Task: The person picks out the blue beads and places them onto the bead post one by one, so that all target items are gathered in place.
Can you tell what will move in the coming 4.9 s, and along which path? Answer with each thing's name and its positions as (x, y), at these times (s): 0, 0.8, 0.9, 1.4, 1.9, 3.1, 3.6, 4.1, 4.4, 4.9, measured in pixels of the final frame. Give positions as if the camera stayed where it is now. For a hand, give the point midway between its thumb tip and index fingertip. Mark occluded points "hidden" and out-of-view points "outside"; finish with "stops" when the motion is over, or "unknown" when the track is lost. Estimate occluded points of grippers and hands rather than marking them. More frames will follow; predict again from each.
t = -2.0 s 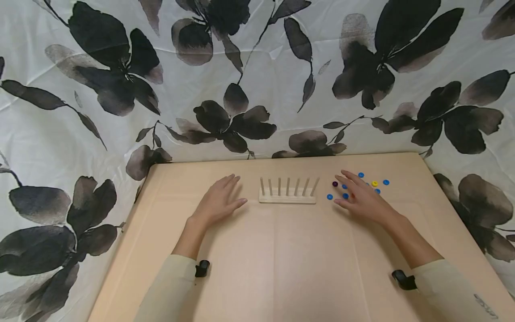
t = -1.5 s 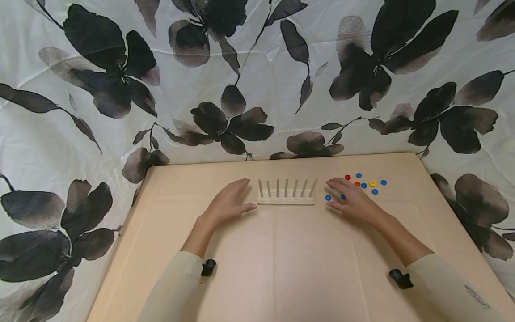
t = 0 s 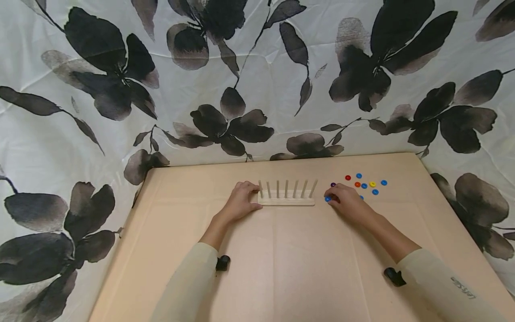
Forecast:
blue bead: (327, 199) (331, 195) (331, 192) (331, 171) (313, 166) (263, 177) (258, 180) (259, 183) (259, 183) (261, 195)
right hand: (326, 200) (329, 197) (332, 194) (331, 174) (312, 167) (262, 178) (257, 183) stops

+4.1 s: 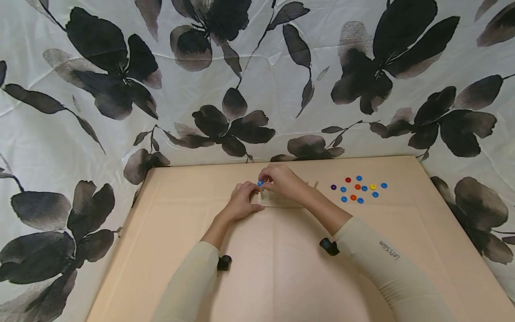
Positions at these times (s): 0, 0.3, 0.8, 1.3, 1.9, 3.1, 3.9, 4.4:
blue bead: (261, 183) (260, 184) (263, 197) stops
right hand: (259, 185) (259, 185) (259, 185) (266, 181) (299, 177) (341, 194) (340, 203) (340, 206)

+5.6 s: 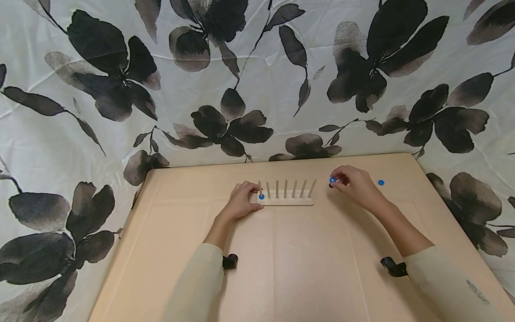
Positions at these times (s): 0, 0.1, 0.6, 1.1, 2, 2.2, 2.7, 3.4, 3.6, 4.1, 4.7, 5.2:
blue bead: (332, 181) (330, 177) (309, 166) (283, 167) (260, 177) (260, 179) (260, 183) (262, 194) stops
right hand: (331, 182) (329, 179) (307, 169) (281, 169) (258, 178) (257, 181) (256, 186) (259, 183) (261, 180) (280, 174) (329, 169) (357, 182)

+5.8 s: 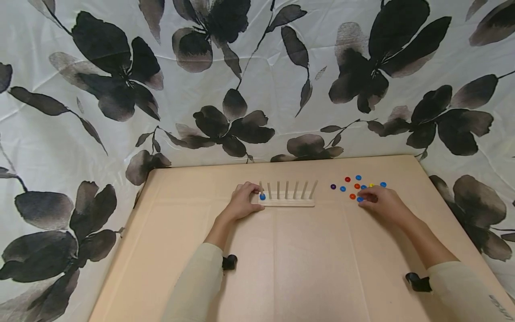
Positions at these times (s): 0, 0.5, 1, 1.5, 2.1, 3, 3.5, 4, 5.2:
blue bead: (360, 199) (361, 198) (361, 199) (362, 193) (348, 183) (304, 167) (282, 172) (266, 175) (261, 182)
right hand: (359, 201) (360, 202) (360, 203) (361, 197) (348, 186) (303, 169) (280, 174) (264, 177) (260, 184)

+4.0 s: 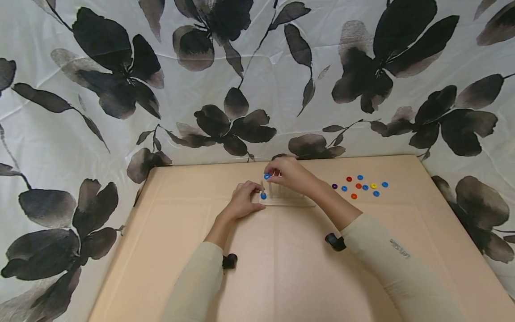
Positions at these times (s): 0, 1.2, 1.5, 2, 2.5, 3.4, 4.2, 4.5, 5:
blue bead: (267, 176) (262, 182) (262, 183) (263, 195) stops
right hand: (265, 178) (260, 184) (261, 184) (264, 183) (276, 180) (341, 172) (345, 186) (344, 190) (344, 191)

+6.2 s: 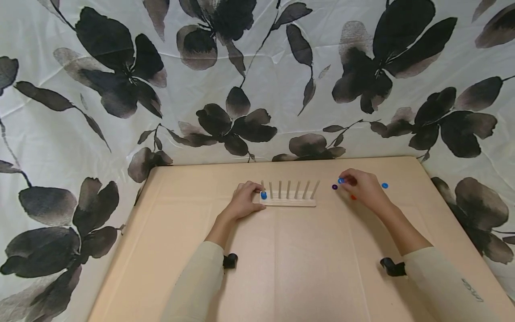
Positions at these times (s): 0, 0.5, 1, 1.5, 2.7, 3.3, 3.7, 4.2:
blue bead: (340, 181) (327, 167) (303, 165) (276, 172) (262, 183) (263, 193) stops
right hand: (341, 182) (327, 169) (302, 166) (275, 174) (261, 184) (263, 183) (270, 180) (298, 178)

